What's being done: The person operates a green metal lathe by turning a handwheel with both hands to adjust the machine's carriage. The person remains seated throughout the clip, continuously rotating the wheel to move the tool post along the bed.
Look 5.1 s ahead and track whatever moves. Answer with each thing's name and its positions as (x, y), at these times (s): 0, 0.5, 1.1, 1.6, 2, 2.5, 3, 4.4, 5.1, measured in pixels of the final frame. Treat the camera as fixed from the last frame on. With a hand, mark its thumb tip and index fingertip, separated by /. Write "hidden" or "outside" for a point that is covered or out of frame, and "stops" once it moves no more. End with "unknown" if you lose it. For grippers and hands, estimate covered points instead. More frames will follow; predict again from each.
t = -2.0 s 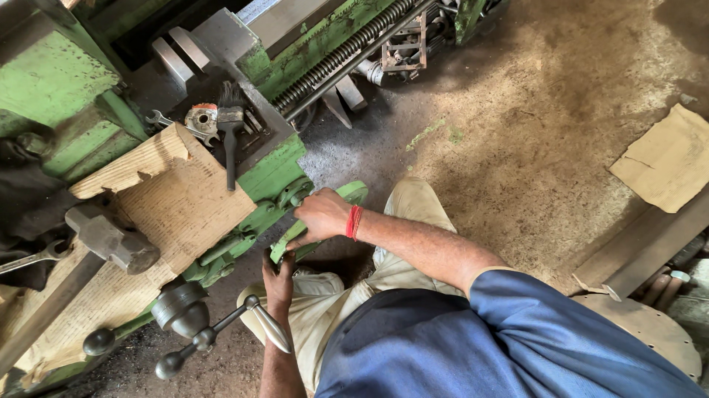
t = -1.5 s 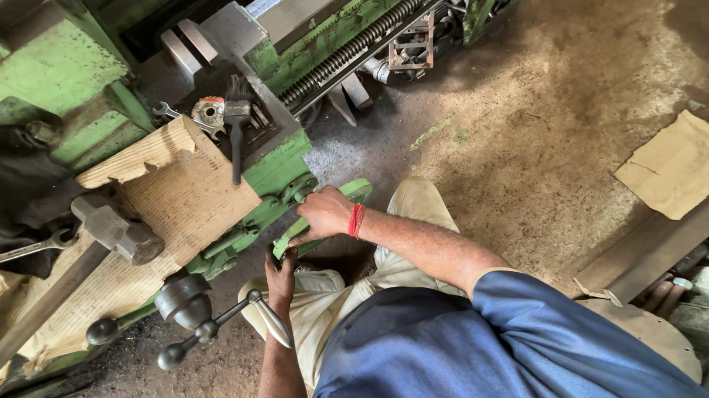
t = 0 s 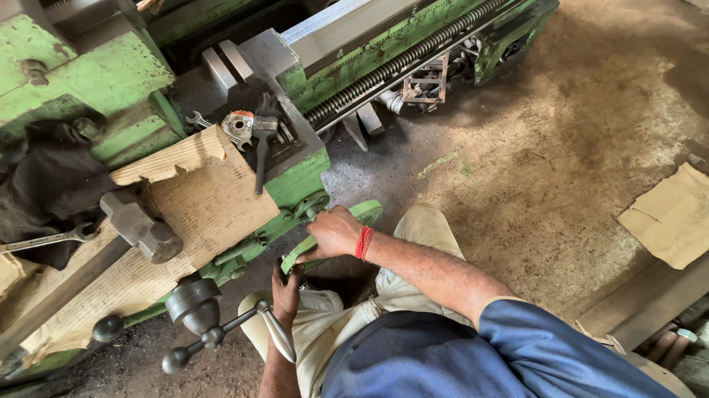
right hand: (302, 266)/(328, 238) (302, 268)/(332, 240) (301, 269)/(329, 239) (300, 269)/(330, 242) (299, 268)/(326, 240) (294, 265)/(320, 237) (289, 273)/(310, 243) (288, 272)/(292, 231) (315, 254)/(335, 230)

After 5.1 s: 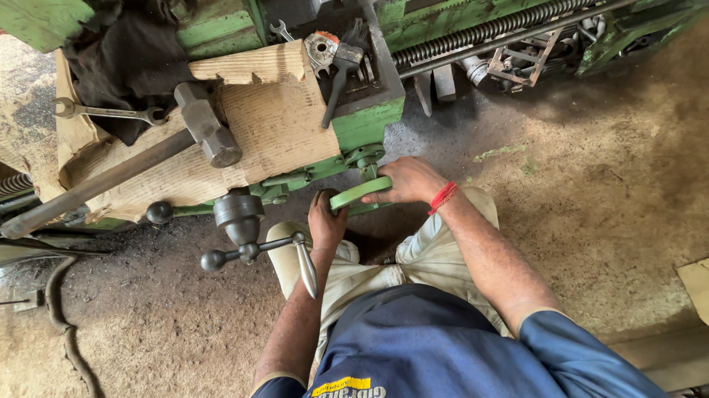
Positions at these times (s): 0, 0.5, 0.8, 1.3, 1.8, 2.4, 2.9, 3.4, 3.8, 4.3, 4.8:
right hand: (366, 206)/(390, 188) (361, 206)/(387, 189) (360, 206)/(388, 189) (358, 206)/(386, 189) (356, 207)/(385, 190) (353, 209)/(382, 190) (352, 210)/(382, 192) stops

